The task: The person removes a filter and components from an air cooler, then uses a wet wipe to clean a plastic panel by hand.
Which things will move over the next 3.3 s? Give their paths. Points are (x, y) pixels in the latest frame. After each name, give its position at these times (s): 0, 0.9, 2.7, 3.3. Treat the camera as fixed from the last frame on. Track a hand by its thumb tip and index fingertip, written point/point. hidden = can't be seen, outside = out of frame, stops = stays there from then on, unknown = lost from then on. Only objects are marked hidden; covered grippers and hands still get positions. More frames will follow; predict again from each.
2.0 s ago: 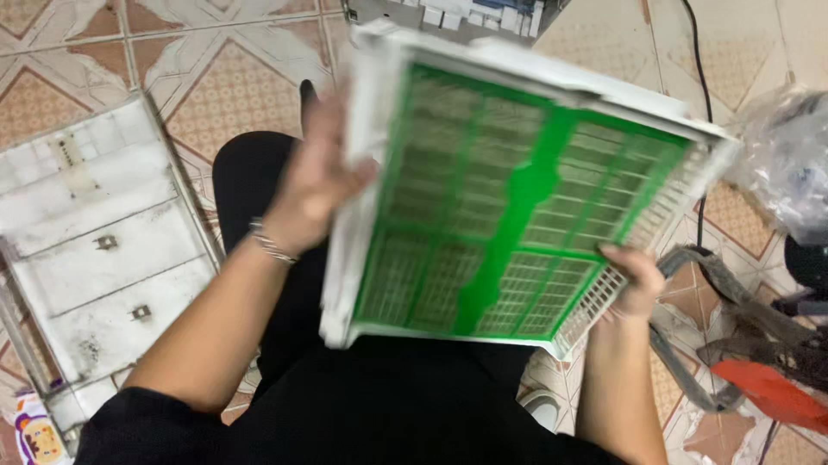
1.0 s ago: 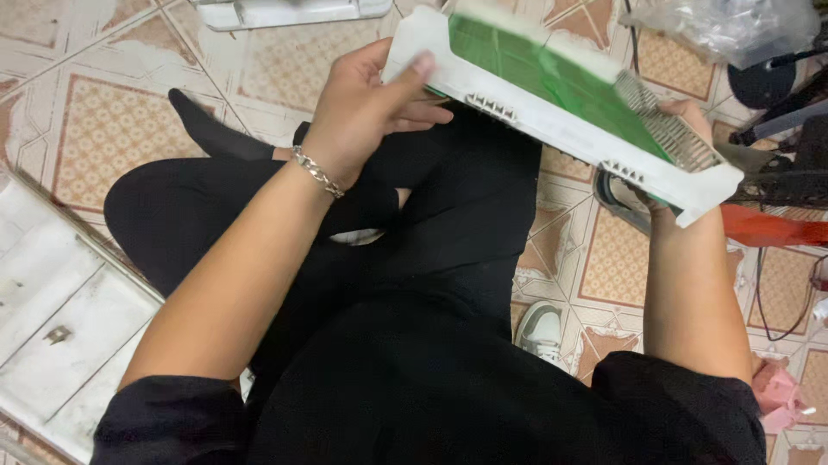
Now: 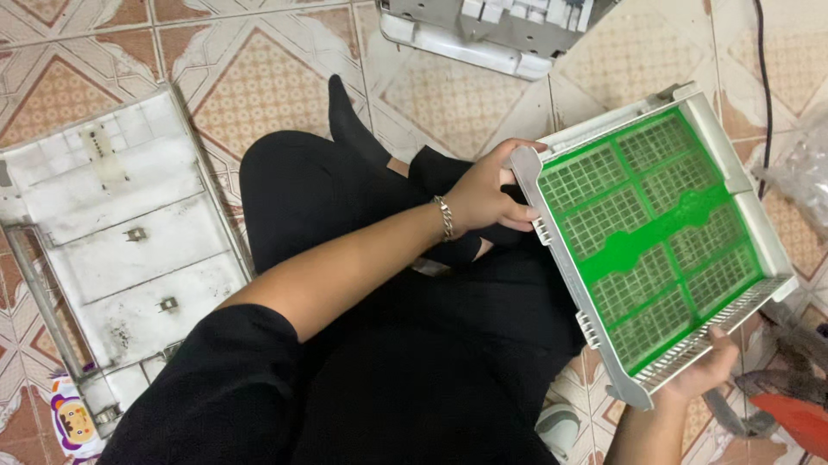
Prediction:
green mesh filter in white frame: (651, 239) (628, 176) (582, 188) (645, 154)
left hand: (537, 220)/(546, 156) (518, 143)/(517, 74) (426, 73)/(469, 81) (434, 70)/(478, 85)
right hand: (714, 331)/(715, 293) (664, 283)/(650, 254) (530, 298)/(550, 275) (616, 280)/(647, 247)

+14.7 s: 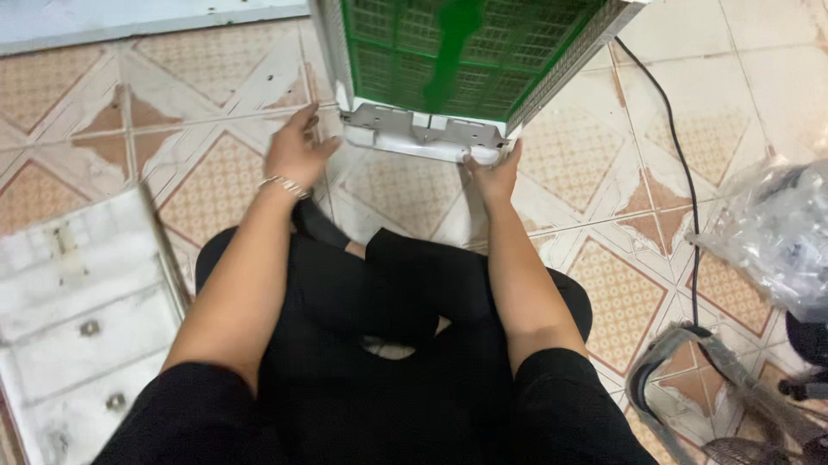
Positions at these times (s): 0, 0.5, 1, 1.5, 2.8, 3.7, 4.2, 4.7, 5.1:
purple and white wet wipe pack: hidden outside outside outside (45, 282) (411, 297) (415, 286) (419, 277) (414, 273)
left hand: (341, 140)/(317, 103) (135, 408)/outside outside (256, 390)/(207, 367) (61, 289)/(49, 323) unknown
right hand: (462, 152)/(524, 133) (431, 190)/(424, 175) (403, 230)/(407, 215) (407, 222)/(407, 211) (587, 317)/(594, 303) (431, 327)/(421, 334) (382, 296)/(407, 268) (421, 291)/(424, 287) (403, 282)/(424, 263)

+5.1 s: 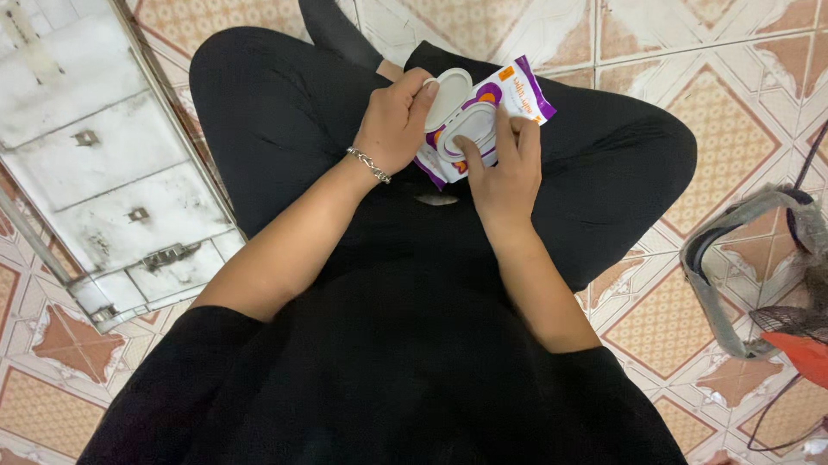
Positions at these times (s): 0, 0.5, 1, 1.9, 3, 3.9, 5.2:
dirty white plastic panel: (97, 155) (97, 155) (97, 155) (97, 155) (97, 155) (97, 155) (543, 418)
purple and white wet wipe pack: (481, 125) (477, 124) (475, 124) (464, 144) (435, 160) outside hidden
white wet wipe: hidden hidden hidden (451, 155) (491, 154) hidden hidden
left hand: (434, 87)/(427, 109) (436, 86)/(430, 107) (437, 90)/(435, 102) (446, 137)/(466, 130) (451, 173)/(477, 136) (159, 310)/(200, 310) (353, 329)/(357, 319)
right hand: (463, 136)/(496, 112) (464, 135)/(492, 115) (475, 130)/(482, 118) (469, 178)/(457, 181) (485, 168)/(481, 146) unknown

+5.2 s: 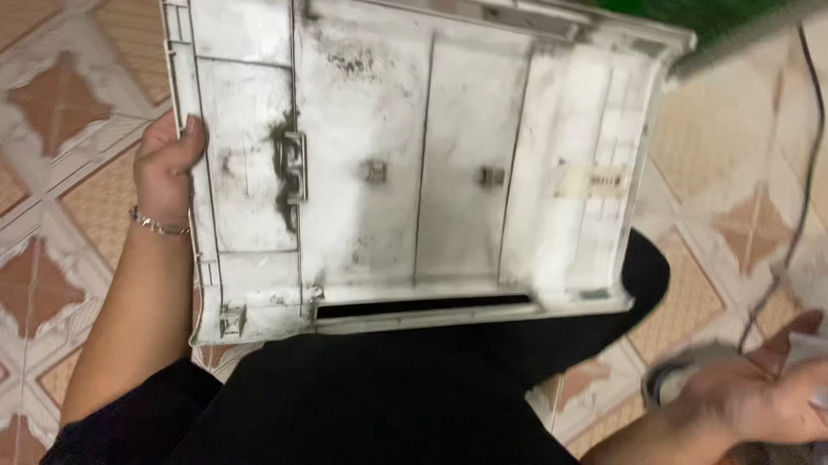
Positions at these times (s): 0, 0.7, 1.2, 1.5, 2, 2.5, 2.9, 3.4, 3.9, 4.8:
dirty white plastic panel: (420, 168) (421, 167) (419, 169) (426, 162) (430, 165) (432, 162) (443, 162) (440, 157) (437, 163) (425, 162)
white wet wipe: hidden (481, 163) (490, 81) (517, 70) (534, 36) (442, 21) (410, 49) (376, 29) (348, 63) (261, 140)
left hand: (197, 121)/(204, 112) (239, 105)/(220, 126) (226, 113)/(216, 120) (227, 107)/(221, 114) (235, 108)/(229, 107) (233, 105)/(230, 110) (236, 106)/(229, 130) (231, 104)/(232, 130) (227, 97)/(219, 136) (220, 94)/(207, 140)

